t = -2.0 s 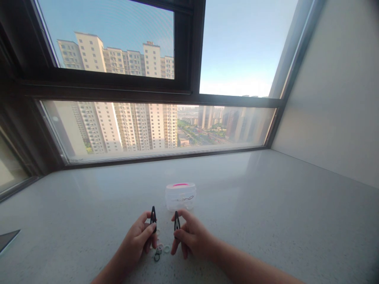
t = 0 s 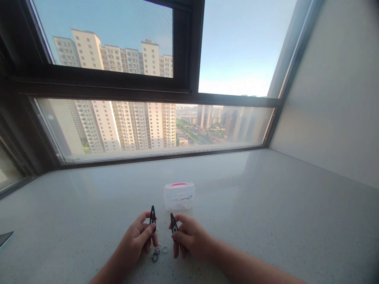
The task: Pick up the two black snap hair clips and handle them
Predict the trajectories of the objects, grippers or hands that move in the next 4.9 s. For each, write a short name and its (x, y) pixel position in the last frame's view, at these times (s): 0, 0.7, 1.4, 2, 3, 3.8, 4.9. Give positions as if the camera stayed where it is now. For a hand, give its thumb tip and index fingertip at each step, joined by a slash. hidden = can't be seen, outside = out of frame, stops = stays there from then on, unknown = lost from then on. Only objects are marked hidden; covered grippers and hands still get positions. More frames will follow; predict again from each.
left hand: (157, 221)/(158, 217) (159, 222)/(160, 226) stops
right hand: (172, 236)/(170, 229) (170, 238)/(171, 236) (170, 239)/(170, 236) (171, 237)/(174, 239) (170, 237)/(169, 232) stops

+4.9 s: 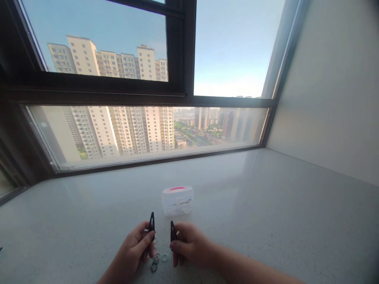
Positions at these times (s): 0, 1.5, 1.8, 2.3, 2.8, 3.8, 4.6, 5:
right hand: (168, 245)/(166, 241) (172, 245)/(171, 240) (173, 246)/(170, 240) (175, 247)/(167, 231) (174, 246)/(167, 234) (169, 246)/(167, 237) (168, 250)/(167, 248) (167, 250)/(167, 249)

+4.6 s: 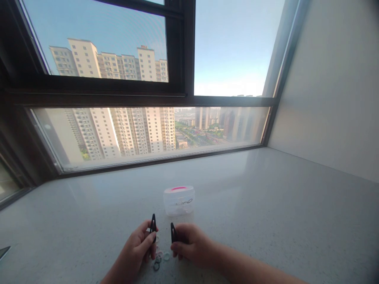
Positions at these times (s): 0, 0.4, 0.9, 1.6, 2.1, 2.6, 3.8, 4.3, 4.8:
right hand: (170, 249)/(169, 247) (169, 250)/(169, 248) (170, 249)/(170, 249) (171, 250)/(170, 248) (172, 251)/(170, 238) (171, 253)/(171, 244) (171, 254)/(172, 248) stops

